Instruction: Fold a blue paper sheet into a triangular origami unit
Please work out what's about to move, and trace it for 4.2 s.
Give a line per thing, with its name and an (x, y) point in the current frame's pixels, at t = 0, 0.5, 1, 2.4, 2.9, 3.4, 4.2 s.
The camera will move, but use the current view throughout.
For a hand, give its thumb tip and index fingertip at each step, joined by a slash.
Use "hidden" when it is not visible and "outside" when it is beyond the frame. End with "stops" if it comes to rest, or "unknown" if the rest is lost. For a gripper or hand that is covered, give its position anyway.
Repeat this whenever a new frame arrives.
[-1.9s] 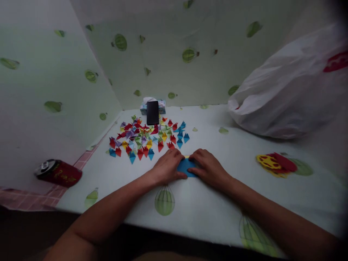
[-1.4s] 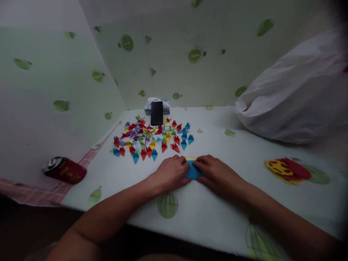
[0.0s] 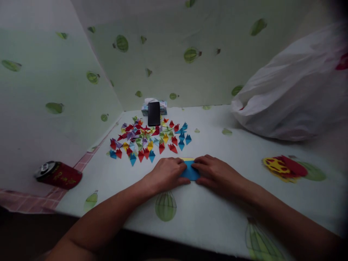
blue origami paper sheet: (189, 170) (190, 171) (191, 167) (192, 164) (192, 164) (196, 165) (194, 169)
left hand: (189, 182)/(184, 171) (185, 179)/(184, 172) (186, 172)/(183, 170) (187, 161)/(186, 163) (189, 163)/(185, 160) (185, 161)/(188, 161) (195, 165)/(190, 172)
right hand: (198, 179)/(193, 171) (200, 180)/(192, 171) (198, 176)/(194, 172) (203, 158)/(201, 160) (197, 166)/(196, 164) (204, 164)/(202, 163) (204, 171)/(200, 176)

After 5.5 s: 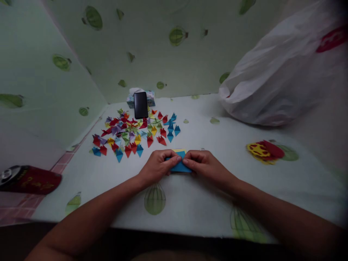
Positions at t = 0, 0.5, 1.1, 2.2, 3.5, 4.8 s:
blue origami paper sheet: (181, 163) (184, 166) (183, 156) (182, 161) (180, 157) (182, 160)
left hand: (183, 158)/(178, 166) (183, 158)/(179, 164) (183, 156)/(178, 163) (182, 157)/(179, 163) (178, 152)/(177, 160) (184, 159)/(177, 164)
right hand: (182, 160)/(189, 170) (183, 158)/(192, 168) (188, 152)/(191, 160) (186, 156)/(193, 167) (184, 158)/(189, 169) (185, 153)/(189, 165)

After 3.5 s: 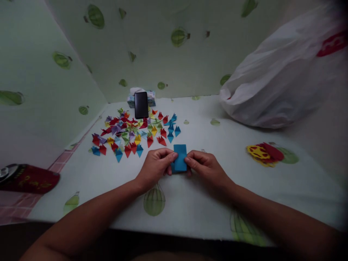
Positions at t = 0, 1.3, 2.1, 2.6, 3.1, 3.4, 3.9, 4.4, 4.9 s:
left hand: (178, 153)/(178, 161) (185, 160)/(178, 165) (179, 153)/(174, 158) (183, 159)/(178, 164) (181, 158)/(177, 157) (179, 158)/(177, 156) (177, 156)/(177, 156) (180, 153)/(177, 156) (182, 158)/(181, 160)
right hand: (184, 159)/(190, 170) (185, 153)/(189, 166) (184, 156)/(190, 164) (184, 157)/(190, 166) (186, 159)/(185, 156) (189, 158)/(186, 157) (189, 162)/(185, 163) (190, 158)/(184, 157) (184, 157)/(192, 169)

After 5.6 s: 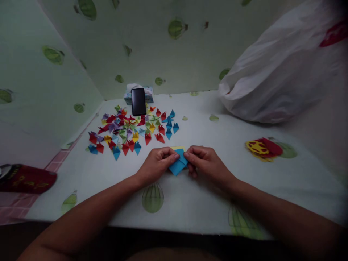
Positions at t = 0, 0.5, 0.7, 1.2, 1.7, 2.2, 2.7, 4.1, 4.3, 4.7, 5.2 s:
blue origami paper sheet: (178, 164) (178, 163) (178, 163) (178, 164) (178, 163) (186, 162) (182, 162) (180, 160) stops
left hand: (181, 155)/(177, 163) (182, 155)/(178, 162) (181, 156)/(177, 162) (182, 158)/(177, 163) (181, 157)/(177, 162) (181, 159)/(182, 158) (181, 158)/(178, 158) (179, 152)/(176, 159) (178, 152)/(177, 159) (180, 152)/(177, 159) (177, 150)/(173, 156)
right hand: (181, 153)/(190, 165) (181, 154)/(190, 165) (184, 151)/(192, 166) (181, 156)/(189, 167) (180, 160)/(187, 165) (182, 159)/(183, 164) (183, 157)/(183, 159) (186, 156)/(187, 153) (187, 156)/(187, 154) (191, 159)/(186, 160) (187, 151)/(186, 152)

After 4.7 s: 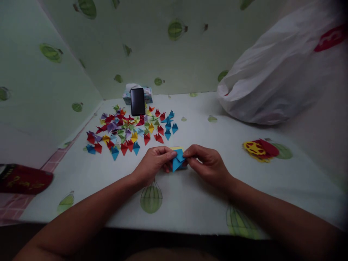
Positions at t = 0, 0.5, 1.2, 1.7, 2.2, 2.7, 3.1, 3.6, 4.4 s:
left hand: (179, 152)/(175, 160) (176, 151)/(172, 156) (179, 153)/(173, 158) (182, 158)/(176, 164) (178, 151)/(174, 158) (180, 154)/(175, 159) (181, 157)/(176, 163) (182, 159)/(175, 164) (179, 152)/(173, 161)
right hand: (189, 160)/(185, 160) (186, 151)/(184, 152) (182, 153)/(188, 164) (180, 158)/(185, 168) (182, 150)/(184, 159) (179, 156)/(185, 162) (179, 157)/(183, 165) (181, 153)/(187, 165) (179, 158)/(182, 164)

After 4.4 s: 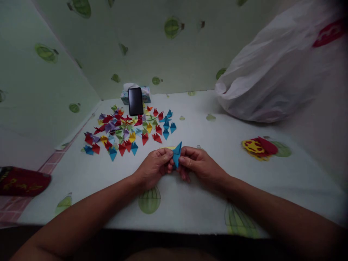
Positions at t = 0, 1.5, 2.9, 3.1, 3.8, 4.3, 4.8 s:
blue origami paper sheet: (177, 155) (179, 158) (178, 161) (177, 163) (179, 165) (178, 163) (177, 157)
left hand: (176, 152)/(171, 161) (184, 164)/(179, 154) (175, 153)/(176, 155) (177, 154)/(175, 160) (178, 157)/(173, 163) (177, 156)/(172, 162) (175, 153)/(172, 157)
right hand: (176, 158)/(179, 164) (185, 161)/(189, 167) (184, 159)/(178, 163) (181, 160)/(175, 166) (185, 161)/(178, 158) (184, 161)/(176, 154) (181, 158)/(178, 147)

